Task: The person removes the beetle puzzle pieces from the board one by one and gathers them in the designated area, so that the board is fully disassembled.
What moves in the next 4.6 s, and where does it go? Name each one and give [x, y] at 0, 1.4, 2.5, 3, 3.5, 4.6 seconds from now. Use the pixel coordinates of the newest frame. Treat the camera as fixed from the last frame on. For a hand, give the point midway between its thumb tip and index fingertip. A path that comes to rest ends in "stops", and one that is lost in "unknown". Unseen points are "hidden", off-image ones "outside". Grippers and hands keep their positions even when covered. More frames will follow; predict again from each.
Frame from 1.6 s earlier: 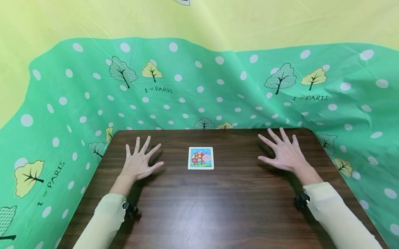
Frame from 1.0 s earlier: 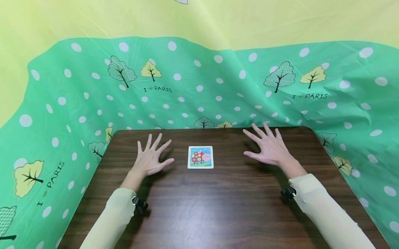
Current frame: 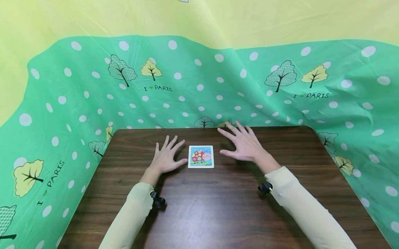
left hand: [191, 150] [197, 158] stops
right hand: [226, 140] [209, 143] [202, 152] [202, 154] stops

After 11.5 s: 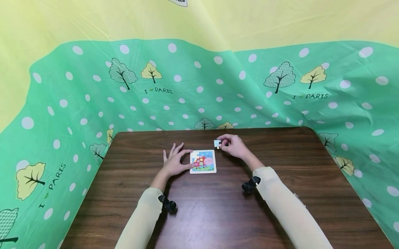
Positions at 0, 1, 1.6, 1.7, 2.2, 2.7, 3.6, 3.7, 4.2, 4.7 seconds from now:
right hand: [226, 144] [232, 143] [231, 144] [231, 144] [231, 145] [231, 144] [225, 145] [223, 146] [216, 149] [208, 153]

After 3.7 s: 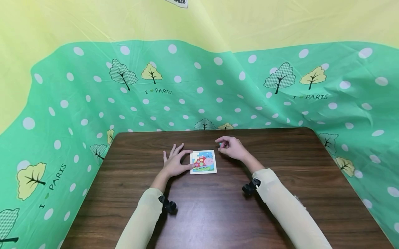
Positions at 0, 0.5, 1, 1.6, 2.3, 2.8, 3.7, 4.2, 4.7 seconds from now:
right hand: [224, 146] [216, 149] [208, 154] [206, 156] [204, 158] [205, 159] [204, 158] [206, 157] [207, 156]

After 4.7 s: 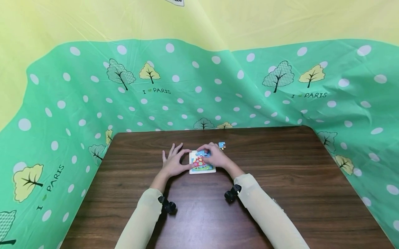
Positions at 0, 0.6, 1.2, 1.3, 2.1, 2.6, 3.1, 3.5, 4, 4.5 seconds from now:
blue edge puzzle piece with tabs: [201, 154] [201, 154] [201, 153] [201, 154] [202, 156] [202, 156] [202, 154] [203, 152] [205, 149] [210, 147]
right hand: [206, 156] [206, 155] [206, 155] [206, 155] [205, 157] [205, 158] [205, 157] [205, 154] [209, 151] [214, 148]

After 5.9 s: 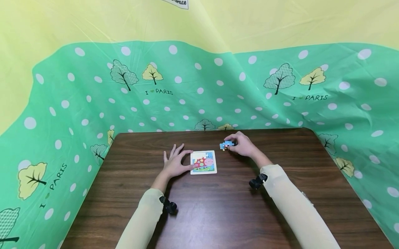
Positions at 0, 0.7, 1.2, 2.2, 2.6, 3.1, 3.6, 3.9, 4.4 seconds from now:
right hand: [233, 144] [238, 145] [238, 146] [239, 146] [238, 145] [233, 146] [223, 150] [217, 153] [209, 158]

